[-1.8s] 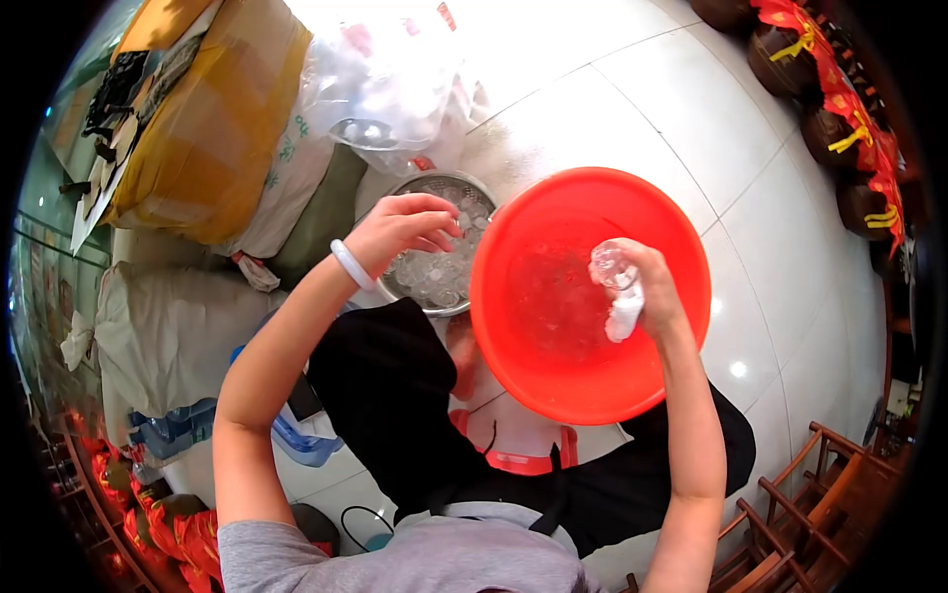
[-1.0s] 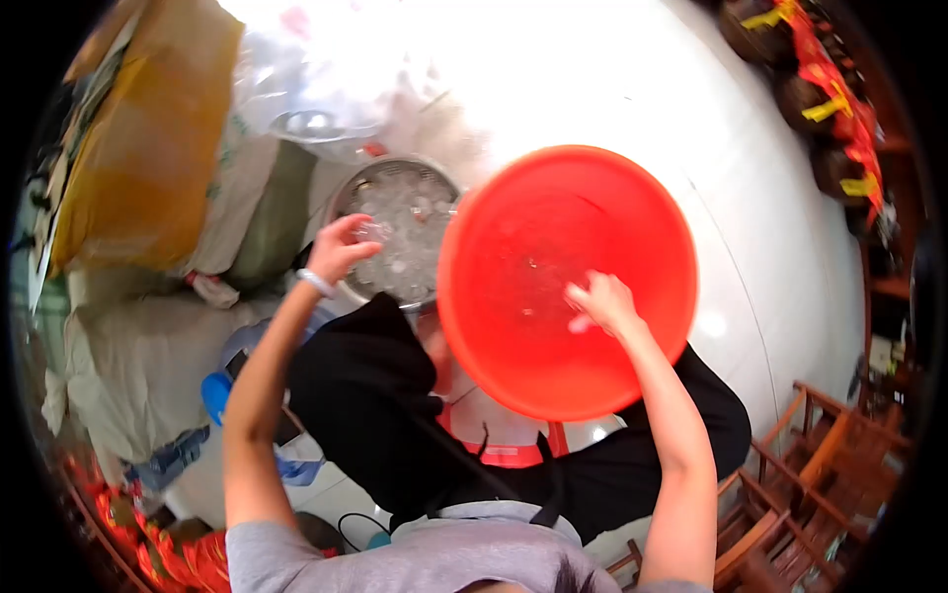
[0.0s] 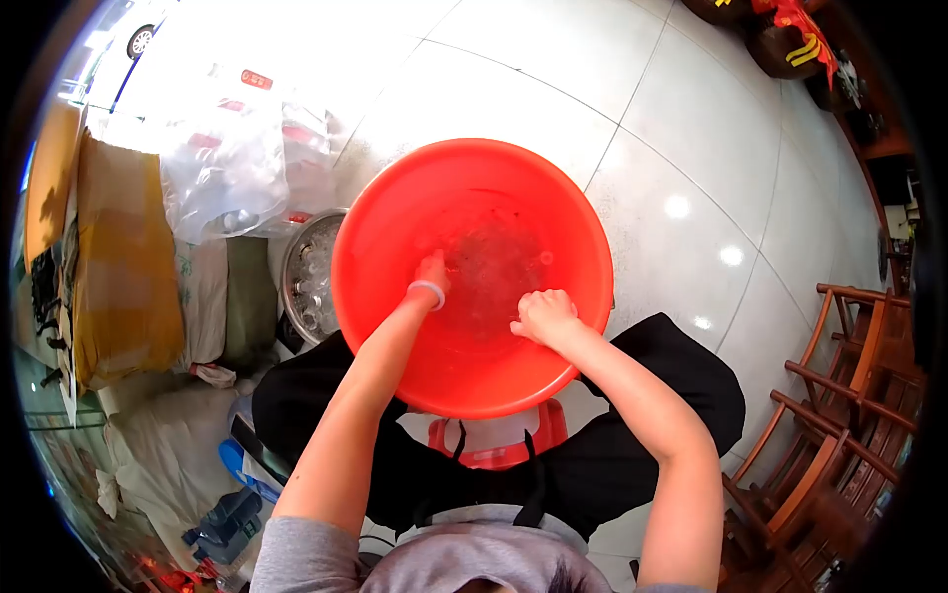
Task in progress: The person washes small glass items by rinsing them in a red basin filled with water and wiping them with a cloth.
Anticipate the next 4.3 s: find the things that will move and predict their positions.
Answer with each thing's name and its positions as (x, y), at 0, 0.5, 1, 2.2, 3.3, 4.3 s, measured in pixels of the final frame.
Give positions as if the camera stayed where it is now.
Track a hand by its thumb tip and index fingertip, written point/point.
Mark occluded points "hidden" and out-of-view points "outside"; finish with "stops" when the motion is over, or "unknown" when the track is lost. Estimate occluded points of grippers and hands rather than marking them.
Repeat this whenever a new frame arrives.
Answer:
white cloth: hidden hidden (571, 313) hidden hidden (515, 348)
small clear glass bottle: hidden hidden hidden (465, 255) hidden (394, 315)
left hand: (442, 274)/(441, 261) (441, 272)/(438, 263) (446, 272)/(439, 262) (465, 250)/(468, 253) (472, 348)/(453, 331) (369, 294)/(404, 283)
right hand: (519, 326)/(534, 316) (513, 332)/(534, 317) (512, 334)/(532, 316) (509, 307)/(525, 295) (471, 301)/(498, 296) (476, 292)/(486, 312)

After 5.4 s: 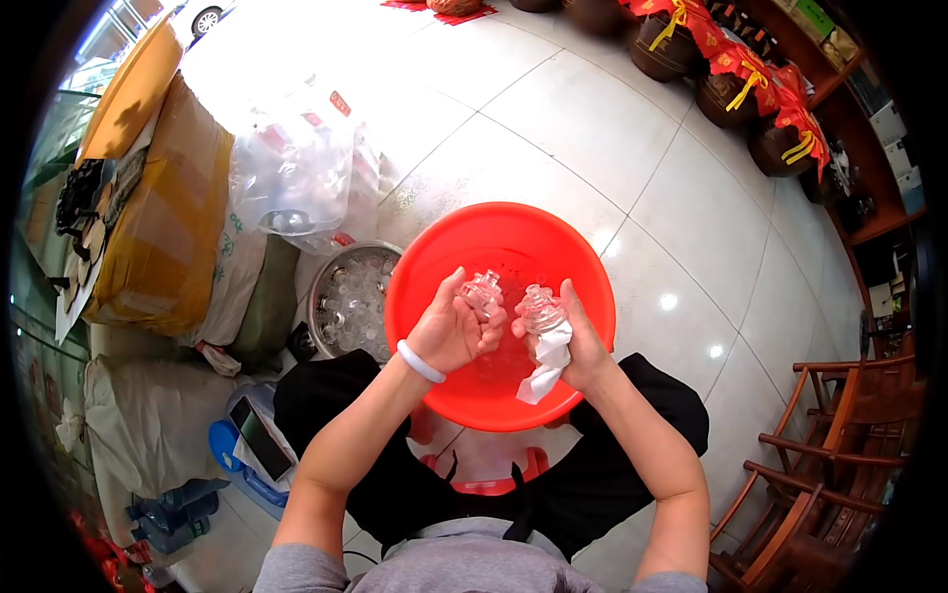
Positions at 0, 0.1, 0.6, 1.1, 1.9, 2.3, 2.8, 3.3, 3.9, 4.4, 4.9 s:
white cloth: (547, 363) (548, 364) (536, 364) (522, 368) (524, 373) (513, 361) (503, 368) (541, 335) (589, 308) stops
small clear glass bottle: (541, 308) (542, 310) (536, 311) (518, 326) (345, 315) hidden hidden hidden hidden hidden hidden
small clear glass bottle: (480, 295) (479, 301) (492, 309) (490, 340) (335, 321) hidden hidden hidden hidden hidden hidden
left hand: (454, 266)/(493, 294) (459, 269)/(492, 303) (495, 309)/(507, 290) (506, 338)/(515, 310) (347, 307)/(344, 310) (374, 319)/(361, 318) (377, 303)/(364, 292) (384, 223)/(384, 220) (462, 338)/(466, 333) (521, 355)/(525, 344) (529, 348)/(532, 340)
right hand: (575, 275)/(520, 305) (578, 275)/(523, 306) (544, 319)/(528, 295) (504, 346)/(528, 308) (514, 323)/(507, 322) (501, 321)/(501, 315) (493, 333)/(491, 322) (539, 284)/(532, 291) (606, 272)/(589, 287) (605, 273)/(582, 287) (604, 272)/(581, 290)

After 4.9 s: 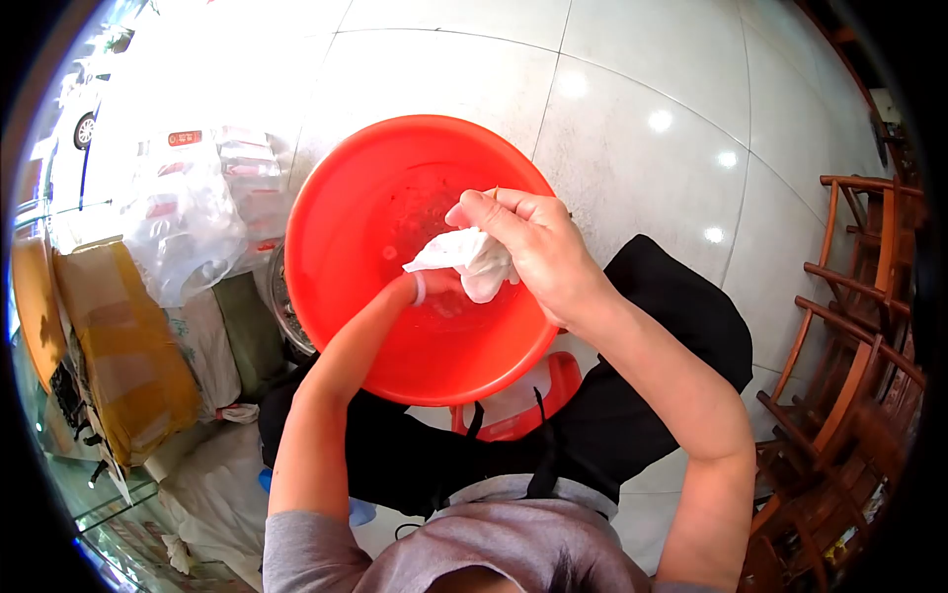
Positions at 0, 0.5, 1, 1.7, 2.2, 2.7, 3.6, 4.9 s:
white cloth: (467, 259) (458, 293) (467, 311) (457, 323) (430, 314) (429, 303) (451, 300) (447, 299)
small clear glass bottle: hidden hidden hidden hidden hidden hidden (409, 309) (434, 306)
left hand: (480, 277)/(486, 260) (453, 266)/(442, 241) (455, 282)/(446, 265) (457, 321)/(439, 292) (471, 345)/(457, 317) (439, 310)/(430, 295) (427, 338)/(405, 272) (441, 311)/(437, 287)
right hand: (471, 196)/(456, 233) (448, 203)/(436, 253) (450, 217)/(441, 268) (417, 225)/(419, 276) (386, 234)/(396, 284) (381, 223)/(383, 271) (414, 221)/(423, 264) (414, 236)/(421, 265)

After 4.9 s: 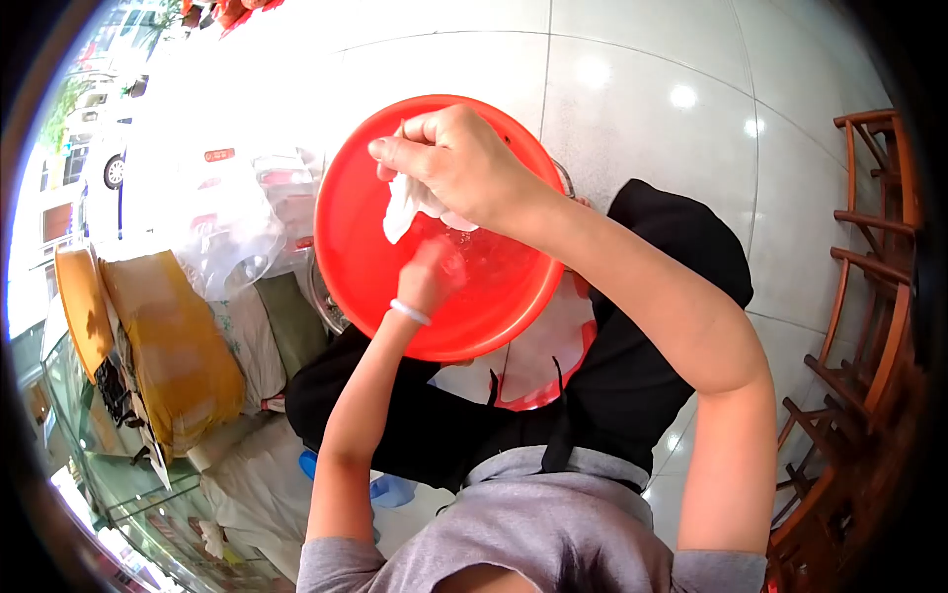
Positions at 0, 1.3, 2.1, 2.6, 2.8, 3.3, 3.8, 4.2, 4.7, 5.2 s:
white cloth: (415, 205) (400, 208) (417, 209) (419, 227) (408, 240) (416, 247) (421, 222) (416, 236) (420, 245) (412, 231)
small clear glass bottle: (449, 265) (443, 251) (398, 249) (382, 255) (381, 260) (382, 259) (383, 254) (384, 259) (385, 260) (363, 247)
left hand: (457, 270)/(450, 247) (446, 260)/(427, 234) (371, 226)/(424, 243) (356, 232)/(406, 247) (358, 235)/(403, 255) (365, 230)/(407, 259) (356, 229)/(401, 220) (362, 235)/(393, 255) (367, 243)/(389, 248) (336, 235)/(366, 218)
right hand: (377, 152)/(393, 183) (367, 163)/(394, 194) (385, 164)/(407, 190) (383, 201)/(401, 203) (373, 214)/(390, 219) (383, 218)/(385, 218) (391, 189)/(392, 194) (391, 216)/(391, 216) (394, 217)/(391, 219) (388, 202)/(386, 208)

